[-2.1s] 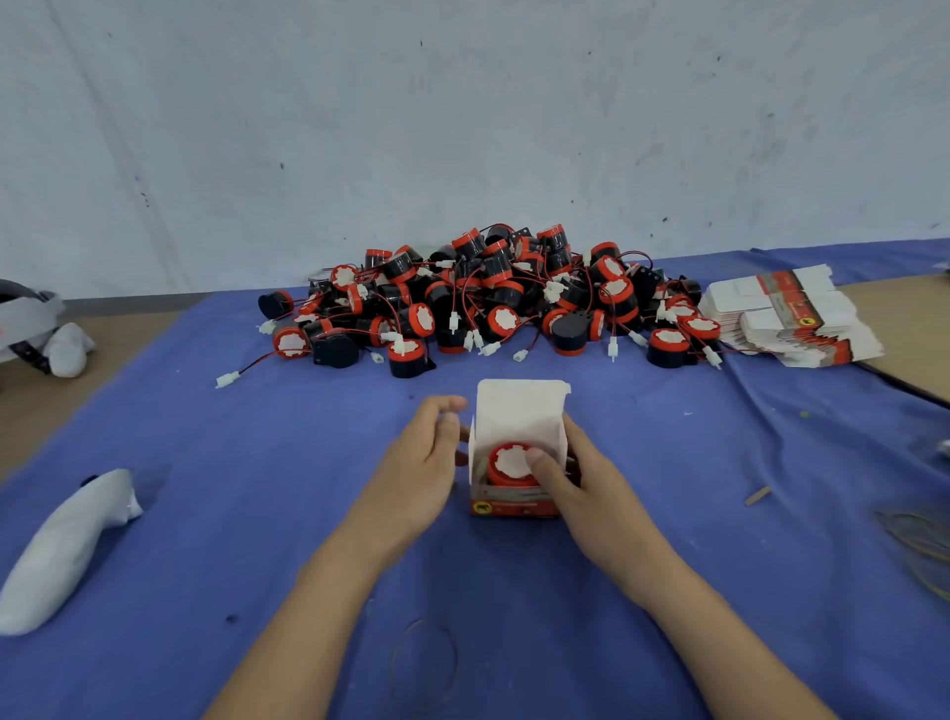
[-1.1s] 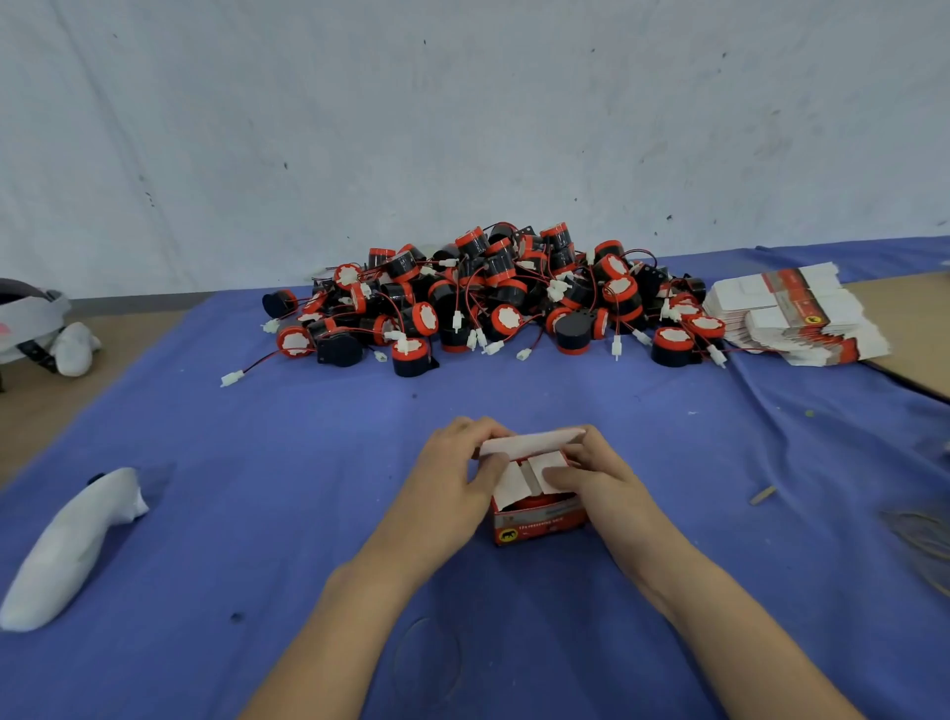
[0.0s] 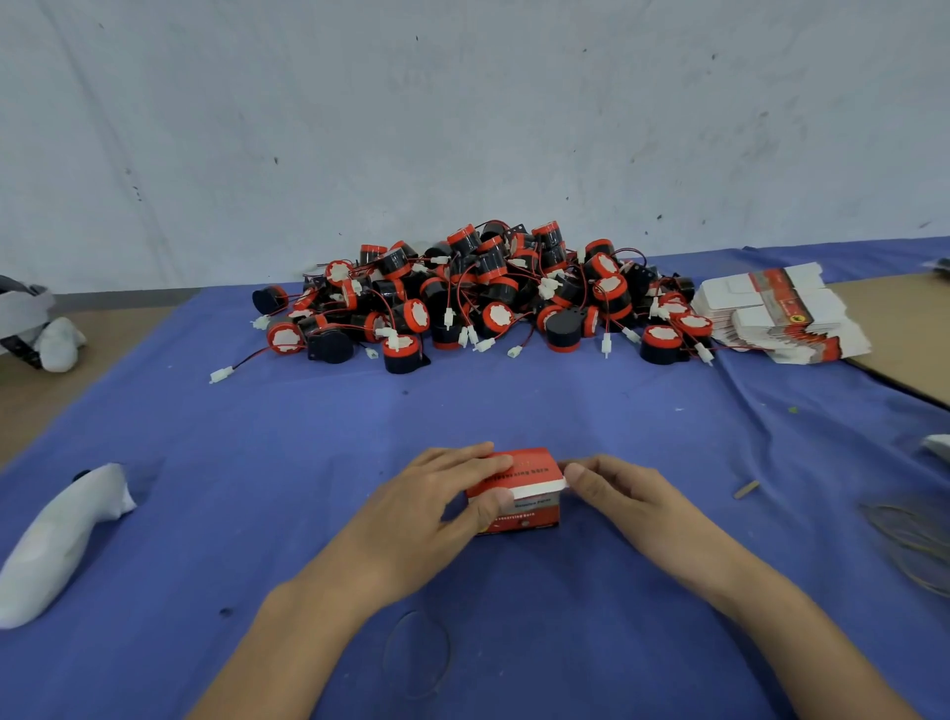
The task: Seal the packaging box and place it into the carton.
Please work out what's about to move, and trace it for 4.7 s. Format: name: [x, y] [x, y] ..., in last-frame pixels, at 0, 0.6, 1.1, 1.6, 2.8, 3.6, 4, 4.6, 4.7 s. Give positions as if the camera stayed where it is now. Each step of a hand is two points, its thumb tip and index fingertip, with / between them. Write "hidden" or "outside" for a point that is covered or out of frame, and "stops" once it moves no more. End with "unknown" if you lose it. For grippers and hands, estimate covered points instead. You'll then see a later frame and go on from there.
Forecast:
left hand: [506, 496]/[515, 450] [498, 470]/[513, 452] [501, 475]/[515, 453] [507, 477]/[514, 447] [495, 518]/[513, 473] [488, 513]/[477, 475] [490, 508]/[471, 505] [488, 484]/[498, 481] [493, 483]/[499, 489]
right hand: [574, 468]/[543, 478] [564, 471]/[544, 487] [563, 473]/[543, 484] [561, 472]/[542, 457] [544, 512]/[530, 480] [543, 512]/[533, 494] [531, 516]/[514, 488] [522, 498]/[519, 492] [523, 498]/[519, 492]

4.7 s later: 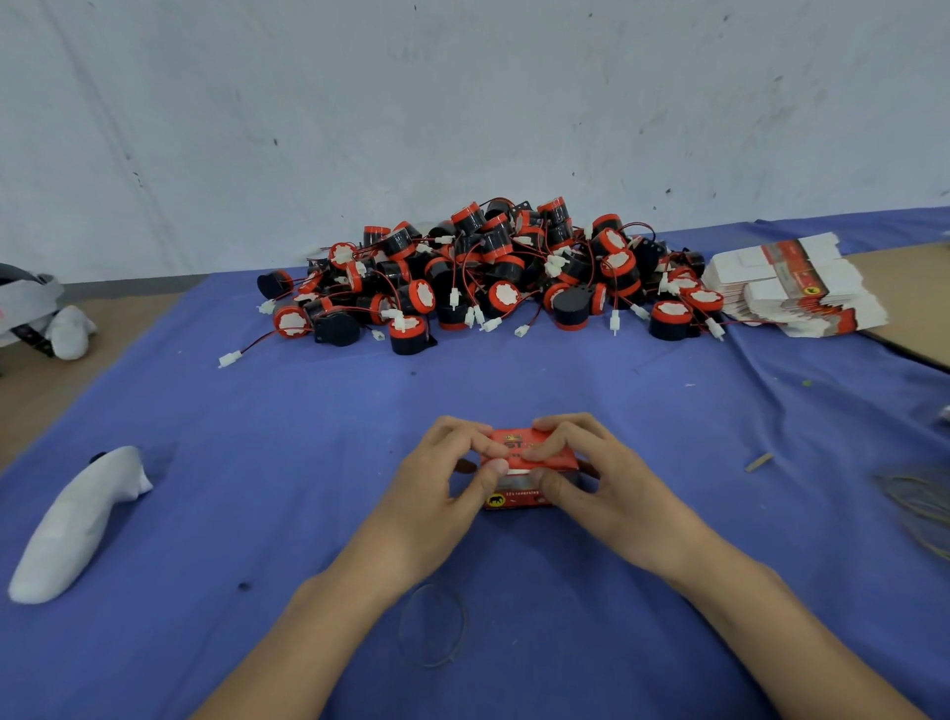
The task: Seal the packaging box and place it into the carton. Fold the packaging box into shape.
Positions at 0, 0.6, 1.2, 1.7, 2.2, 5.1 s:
red and white packaging box: [527, 468] [526, 468] [522, 475] [528, 475] [511, 480] hidden
left hand: [503, 459]/[508, 464] [503, 472]/[506, 472] [526, 462]/[540, 443] [521, 459]/[532, 434] [493, 487]/[497, 481] [558, 358]/[565, 347]
right hand: [532, 473]/[529, 467] [534, 479]/[524, 478] [522, 477]/[521, 434] [537, 466]/[517, 425] [529, 483]/[499, 481] [613, 334]/[607, 326]

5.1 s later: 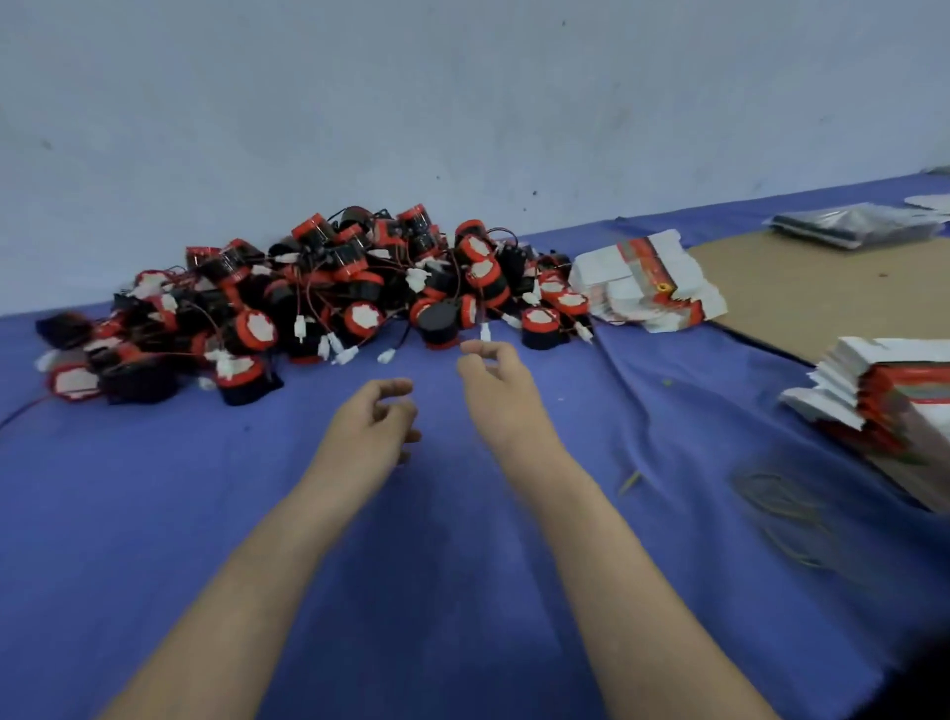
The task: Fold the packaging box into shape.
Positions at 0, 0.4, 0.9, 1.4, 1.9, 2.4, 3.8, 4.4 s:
stack of flat packaging boxes: [646, 282] [646, 282] [656, 282] [660, 281] [652, 276] [661, 277] [617, 403] [610, 403]
left hand: [410, 395]/[418, 380] [569, 331]/[568, 315] [624, 260]/[605, 279] [657, 284]/[655, 306] [673, 282]/[662, 289] [663, 295]/[665, 291] [602, 380]/[615, 368] [549, 423]/[538, 426]
right hand: [464, 362]/[458, 352] [610, 345]/[602, 342] [696, 360]/[684, 354] [712, 363]/[703, 352] [716, 365]/[706, 353] [786, 349]/[780, 336] [674, 387]/[659, 383] [637, 393]/[645, 409]

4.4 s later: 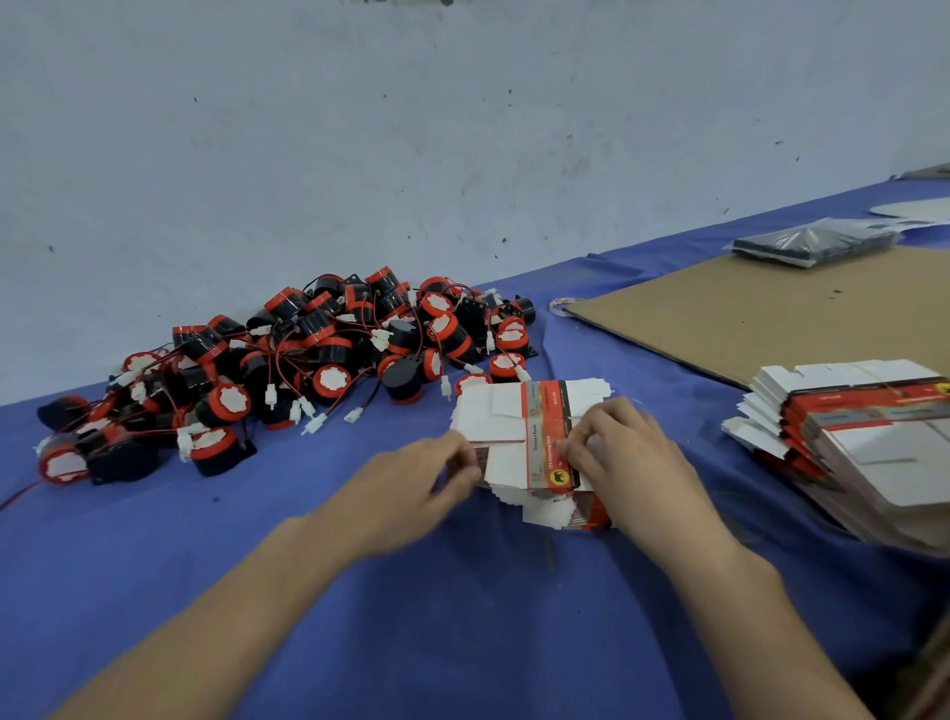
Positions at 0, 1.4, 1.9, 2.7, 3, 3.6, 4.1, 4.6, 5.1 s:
red and white packaging box: [537, 434] [655, 468] [440, 400] [280, 510] [255, 525] [242, 531] [134, 597] [99, 621] [110, 619]
left hand: [479, 474]/[471, 477] [574, 507]/[555, 455] [446, 451]/[465, 461] [327, 582]/[295, 489] [319, 608]/[293, 484] [294, 562]/[308, 473] [176, 559]/[150, 422] [4, 567]/[175, 421] [124, 505]/[181, 443]
right hand: [563, 437]/[576, 451] [608, 476]/[609, 490] [578, 437]/[578, 424] [356, 479]/[377, 395] [349, 485]/[337, 447] [293, 518]/[280, 475] [185, 571]/[256, 451] [179, 555]/[194, 505] [179, 548]/[201, 518]

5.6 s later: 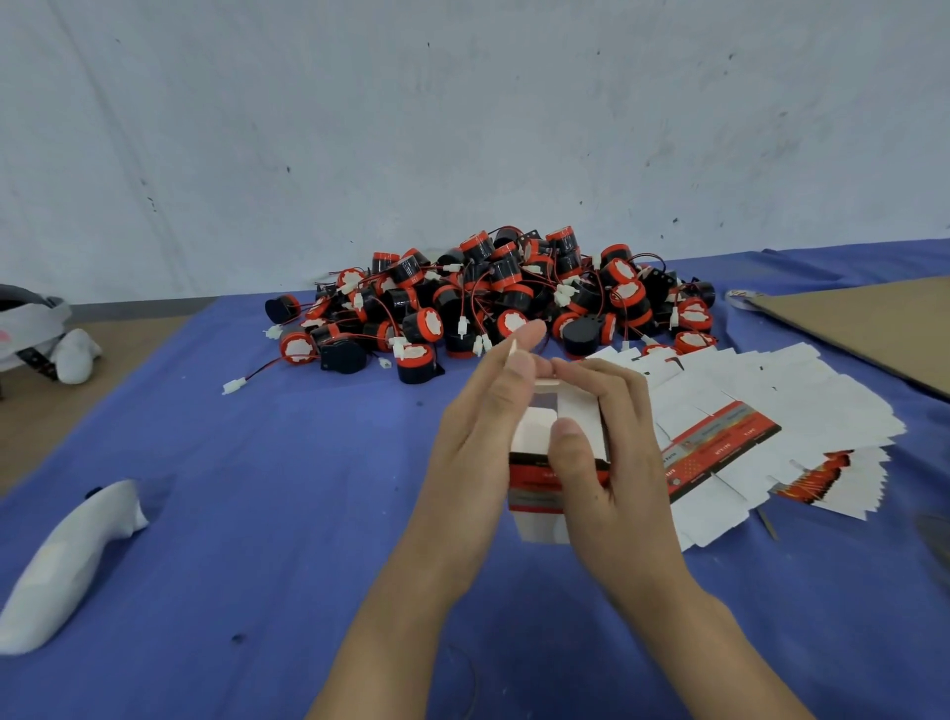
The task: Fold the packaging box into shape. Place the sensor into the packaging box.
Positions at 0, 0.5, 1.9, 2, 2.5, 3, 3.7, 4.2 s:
red and white packaging box: [552, 453] [552, 449] [475, 460] [473, 459] [511, 446] [503, 463] stops
red and black round sensor: hidden hidden hidden hidden hidden hidden [482, 416] [486, 442]
left hand: [534, 360]/[554, 327] [555, 400]/[551, 364] [483, 497]/[512, 477] [497, 491]/[532, 468] [410, 369]/[418, 341] [417, 332]/[421, 346] [492, 104]/[503, 108] [474, 181]/[484, 175]
right hand: [564, 415]/[546, 371] [551, 416]/[576, 339] [514, 457]/[503, 401] [497, 450]/[489, 409] [518, 425]/[520, 384] [554, 388]/[566, 340] [485, 396]/[475, 317] [506, 408]/[474, 353]

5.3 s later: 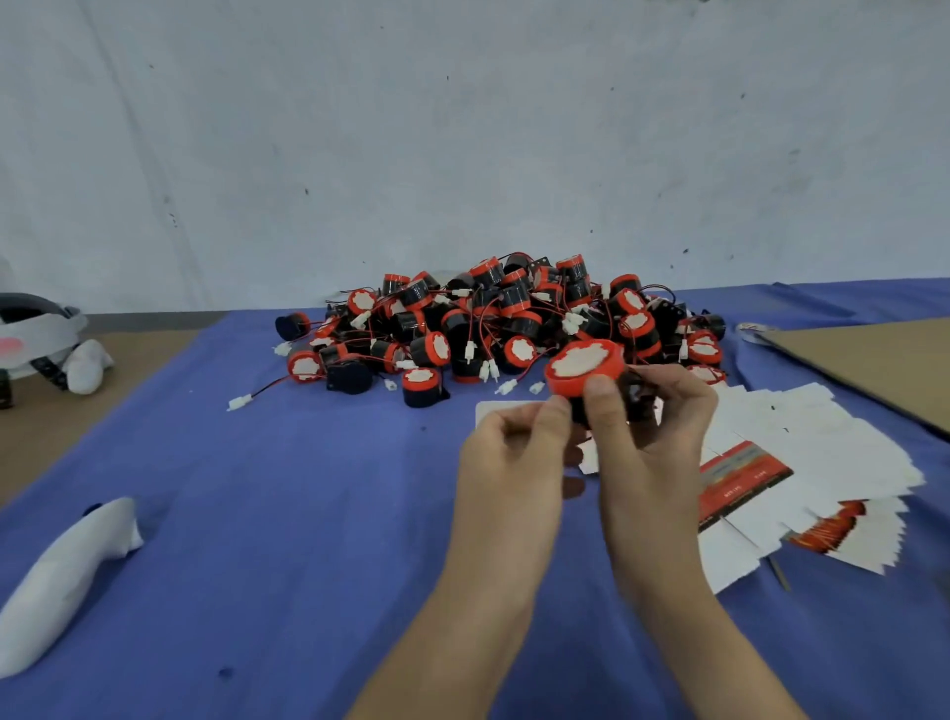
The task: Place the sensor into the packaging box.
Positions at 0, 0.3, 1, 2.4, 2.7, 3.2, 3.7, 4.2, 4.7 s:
red and white packaging box: [502, 416] [502, 416] [509, 490] [515, 508] [517, 508] [522, 512] [534, 517] stops
red and black round sensor: [594, 380] [558, 392] [496, 435] [510, 507] [520, 504] [519, 516] stops
left hand: [561, 392]/[577, 412] [516, 387]/[550, 406] [474, 409]/[458, 415] [518, 447]/[515, 444] [461, 469]/[476, 465] [488, 482]/[488, 479] [499, 492]/[493, 500] [498, 501]/[480, 533] [493, 457]/[497, 474]
right hand: [609, 381]/[639, 362] [527, 430]/[578, 374] [503, 511]/[545, 415] [534, 475]/[529, 475] [553, 479]/[527, 462] [552, 475]/[535, 473] [566, 499]/[539, 468] [565, 487]/[549, 477] [536, 464]/[550, 464]

